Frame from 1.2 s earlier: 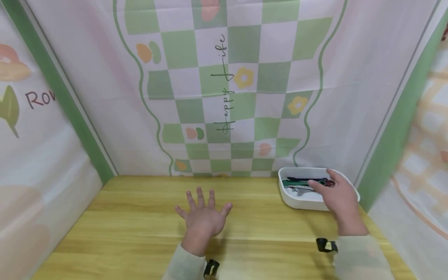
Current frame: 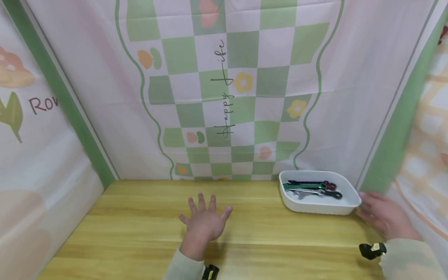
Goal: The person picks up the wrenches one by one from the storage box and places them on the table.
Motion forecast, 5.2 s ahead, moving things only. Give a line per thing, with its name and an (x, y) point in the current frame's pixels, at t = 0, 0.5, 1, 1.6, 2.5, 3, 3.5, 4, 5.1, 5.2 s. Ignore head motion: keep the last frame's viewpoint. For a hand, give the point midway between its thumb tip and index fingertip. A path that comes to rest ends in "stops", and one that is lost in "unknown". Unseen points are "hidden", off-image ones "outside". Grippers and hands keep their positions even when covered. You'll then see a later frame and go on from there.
white plastic storage box: (320, 192) (320, 192) (318, 193) (312, 196) (294, 204) (279, 209) (267, 212) (253, 211) (243, 218) (243, 218)
right hand: (367, 196) (365, 198) (362, 201) (356, 205) (335, 212) (323, 215) (310, 218) (295, 219) (287, 226) (287, 225)

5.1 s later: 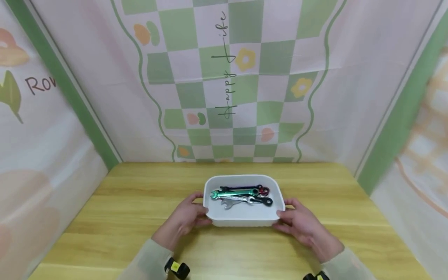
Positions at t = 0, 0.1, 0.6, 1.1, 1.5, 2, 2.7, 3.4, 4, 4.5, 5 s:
right hand: (288, 209) (288, 208) (286, 211) (285, 212) (285, 212) (286, 212) (284, 215) (285, 214) (285, 214) (292, 204) (301, 172)

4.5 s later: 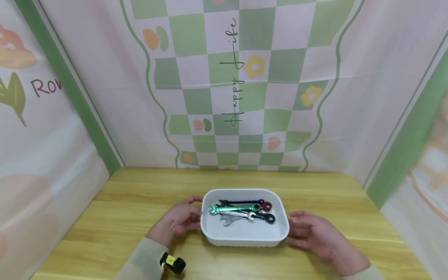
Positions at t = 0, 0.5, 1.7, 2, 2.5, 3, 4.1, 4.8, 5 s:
right hand: (299, 217) (309, 184) (257, 183) (251, 194) (244, 200) (243, 203) (245, 211) stops

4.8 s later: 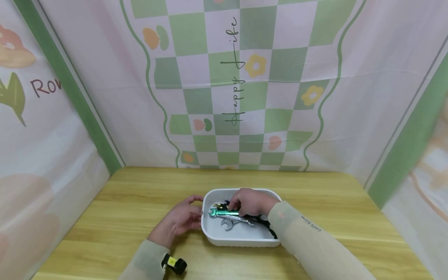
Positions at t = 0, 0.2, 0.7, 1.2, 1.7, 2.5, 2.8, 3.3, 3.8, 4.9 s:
green combination wrench: (235, 213) (236, 212) (237, 212) (241, 212) (242, 213) (246, 204) (248, 199) (258, 188) (277, 180) (332, 209)
right hand: (244, 213) (246, 212) (248, 212) (248, 209) (250, 211) (250, 202) (254, 196) (265, 184) (284, 175) (337, 202)

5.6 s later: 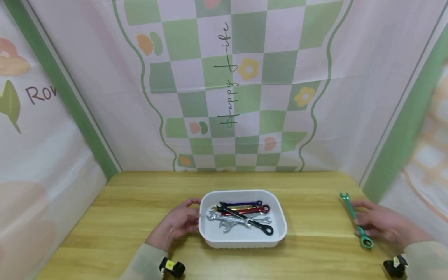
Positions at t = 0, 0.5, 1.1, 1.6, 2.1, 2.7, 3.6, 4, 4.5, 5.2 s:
green combination wrench: (356, 220) (360, 223) (364, 225) (367, 225) (367, 224) (362, 220) stops
right hand: (361, 213) (367, 218) (372, 219) (375, 219) (375, 219) (384, 218) (356, 203) (330, 187) (294, 170) (251, 181)

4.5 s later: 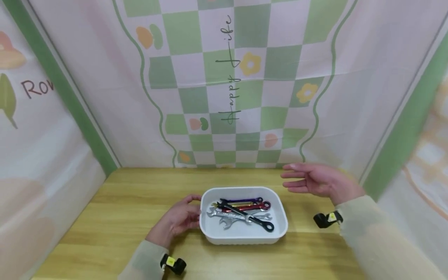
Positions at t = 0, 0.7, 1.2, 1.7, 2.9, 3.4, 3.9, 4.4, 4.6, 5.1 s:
silver open-end wrench: (230, 215) (230, 215) (230, 215) (230, 215) (229, 214) (229, 213) (231, 214) (230, 213) (231, 212) (236, 207)
right hand: (296, 168) (252, 178) (238, 194) (235, 204) (233, 213) (233, 215) (235, 215) (236, 213) (237, 210) (239, 201)

